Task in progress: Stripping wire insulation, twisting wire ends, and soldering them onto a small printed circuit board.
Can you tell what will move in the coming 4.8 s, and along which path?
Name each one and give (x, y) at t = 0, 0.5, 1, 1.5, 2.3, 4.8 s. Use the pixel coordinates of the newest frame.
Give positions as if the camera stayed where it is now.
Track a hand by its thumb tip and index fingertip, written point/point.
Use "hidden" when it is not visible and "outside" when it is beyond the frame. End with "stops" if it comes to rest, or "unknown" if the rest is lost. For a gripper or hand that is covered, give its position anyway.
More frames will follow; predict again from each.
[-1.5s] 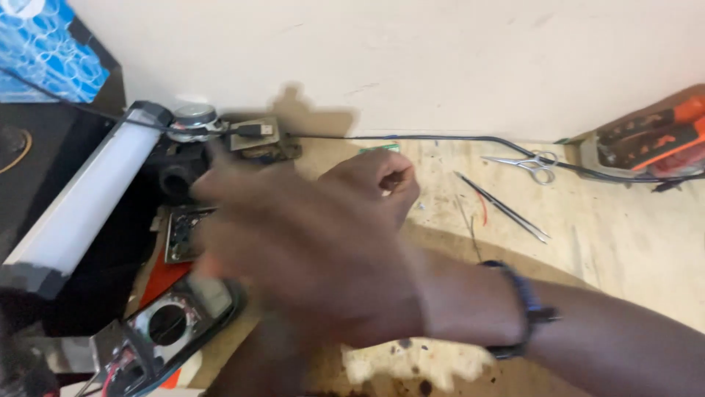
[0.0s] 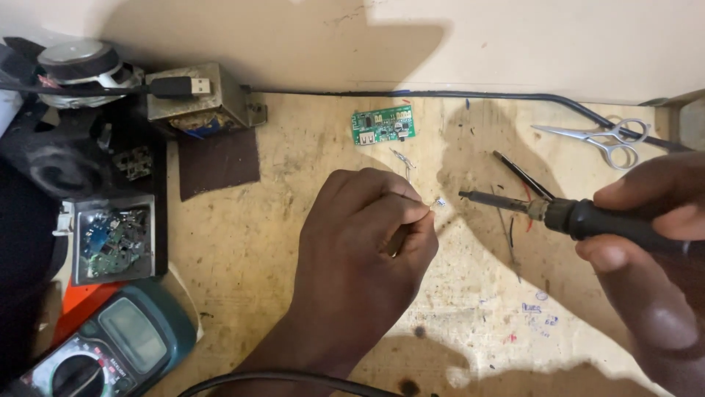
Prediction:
black soldering iron: (589, 219) (569, 226) (566, 223) (564, 219) (577, 166) hidden
tiny metal connector with thin copper wires: (439, 203) (437, 203) (433, 203) (430, 204) (425, 208) hidden
left hand: (415, 212)/(421, 227) (415, 214)/(413, 233) (415, 220)/(403, 235) (413, 220)/(401, 236) stops
right hand: (610, 239)/(675, 212) (598, 249)/(654, 220) unknown

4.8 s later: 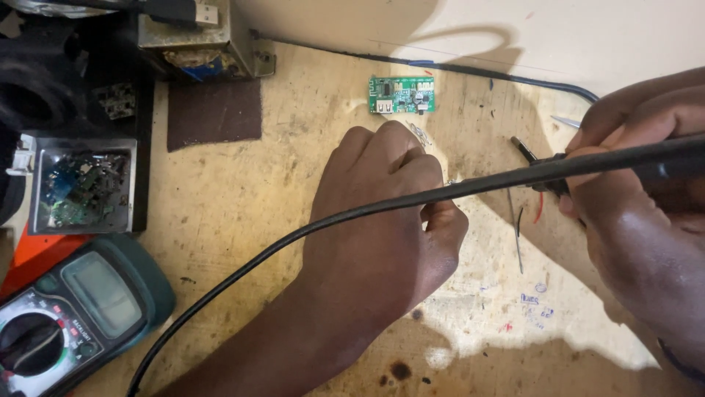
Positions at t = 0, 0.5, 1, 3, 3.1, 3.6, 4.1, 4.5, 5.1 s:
black soldering iron: hidden hidden (588, 180) (564, 133) (499, 125) (70, 112) (4, 151) stops
tiny metal connector with thin copper wires: hidden hidden (455, 182) (456, 183) (433, 179) (487, 160) (550, 137) (607, 117) (585, 118)
left hand: (432, 202)/(420, 210) (434, 203)/(426, 210) (428, 204)/(420, 221) (442, 204)/(428, 213) (425, 207)/(417, 208) (307, 187)/(289, 216) (451, 190)/(437, 217) (562, 136)/(581, 130) (561, 133)/(584, 104)

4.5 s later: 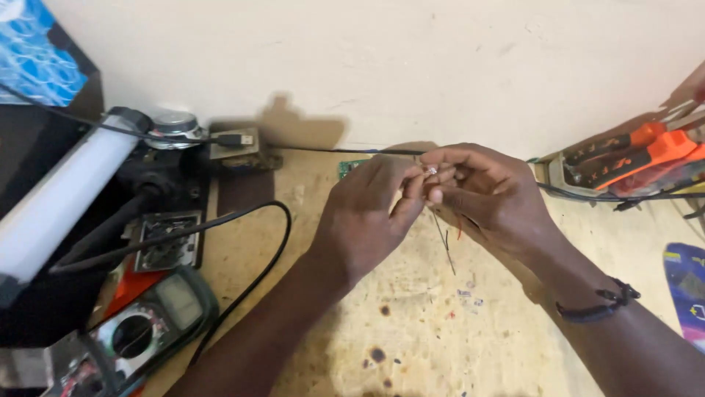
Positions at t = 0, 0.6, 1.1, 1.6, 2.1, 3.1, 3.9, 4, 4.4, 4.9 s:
tiny metal connector with thin copper wires: (432, 171) (429, 173) (431, 173) (433, 175) (433, 177) (435, 182) (424, 181) (421, 179) (407, 185) (407, 188)
left hand: (414, 183)/(413, 178) (416, 182)/(411, 166) (415, 177)/(413, 173) (409, 171)/(414, 173) (411, 171)/(414, 172) (399, 176)/(406, 171) (418, 185)/(427, 185) (411, 182)/(423, 180) (397, 170)/(405, 169) (402, 172)/(409, 166)
right hand: (428, 196)/(421, 166) (431, 190)/(427, 173) (432, 195)/(428, 170) (435, 196)/(433, 174) (429, 198)/(431, 174) (432, 195)/(435, 174) (428, 175)/(431, 173) (428, 182)/(430, 176) (424, 184)/(425, 176) (411, 192)/(412, 190)

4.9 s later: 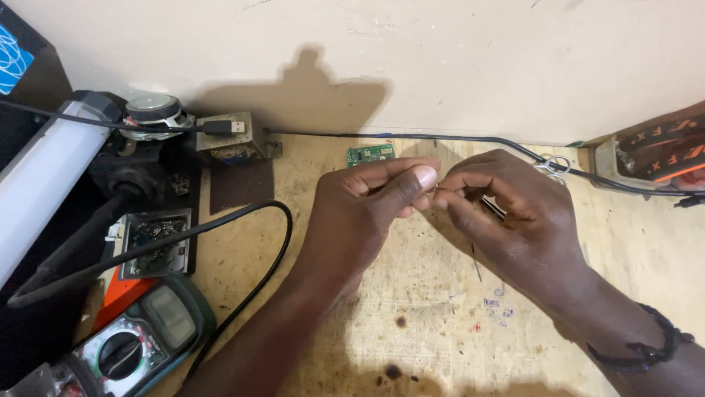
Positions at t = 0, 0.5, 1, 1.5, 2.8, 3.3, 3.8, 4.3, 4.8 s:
tiny metal connector with thin copper wires: (434, 192) (441, 187) (445, 193) (445, 203) (442, 204) (443, 203) stops
left hand: (429, 174)/(436, 162) (442, 199)/(444, 170) (446, 198)/(450, 195) (445, 218)/(455, 218) (437, 215)/(443, 213) (441, 214)/(443, 213) (444, 210)/(443, 205) stops
right hand: (440, 198)/(440, 195) (451, 191)/(440, 195) (448, 198)/(451, 193) (457, 204)/(438, 187) (447, 209)/(446, 196) stops

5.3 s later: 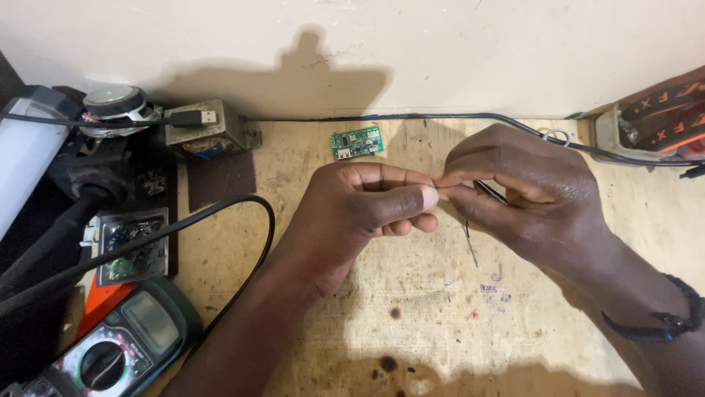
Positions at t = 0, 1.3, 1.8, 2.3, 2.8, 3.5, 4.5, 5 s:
tiny metal connector with thin copper wires: (435, 187) (429, 179) (416, 170) (425, 181) (426, 185) (435, 200) stops
left hand: (435, 199)/(434, 189) (428, 188)/(430, 184) (416, 182)/(419, 165) (424, 189)/(427, 178) (423, 191)/(428, 177) (423, 199)/(435, 193) (428, 205)/(438, 207) (425, 204)/(432, 203)
right hand: (439, 193)/(441, 177) (449, 176)/(456, 167) (462, 164)/(466, 142) (452, 171)/(452, 165) (437, 189)/(440, 158) (449, 181)/(435, 174) (459, 171)/(447, 176) (445, 196)/(429, 174)

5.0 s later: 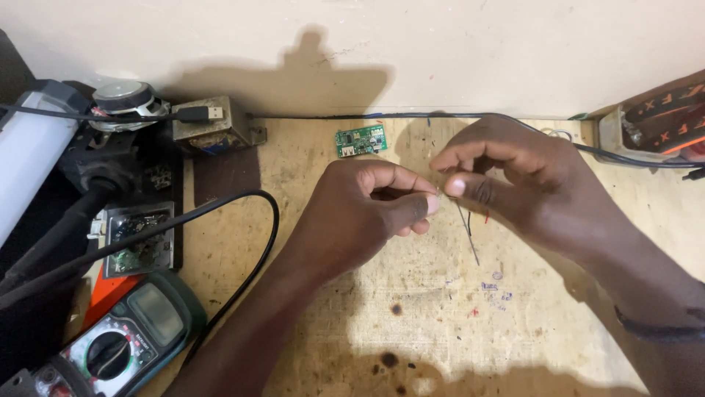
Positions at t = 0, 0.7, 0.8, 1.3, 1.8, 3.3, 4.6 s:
tiny metal connector with thin copper wires: (438, 194) (433, 186) (433, 185) (433, 185) (437, 190) (429, 176) hidden
left hand: (428, 200)/(435, 199) (427, 190)/(429, 188) (426, 190)/(428, 184) (427, 191)/(428, 183) (428, 196)/(432, 190) (429, 184)/(428, 173) (346, 143)/(344, 125)
right hand: (448, 193)/(433, 171) (461, 173)/(440, 157) (462, 169)/(441, 157) (455, 170)/(441, 159) (449, 171)/(439, 168) (467, 155)/(466, 137) (464, 173)/(459, 159)

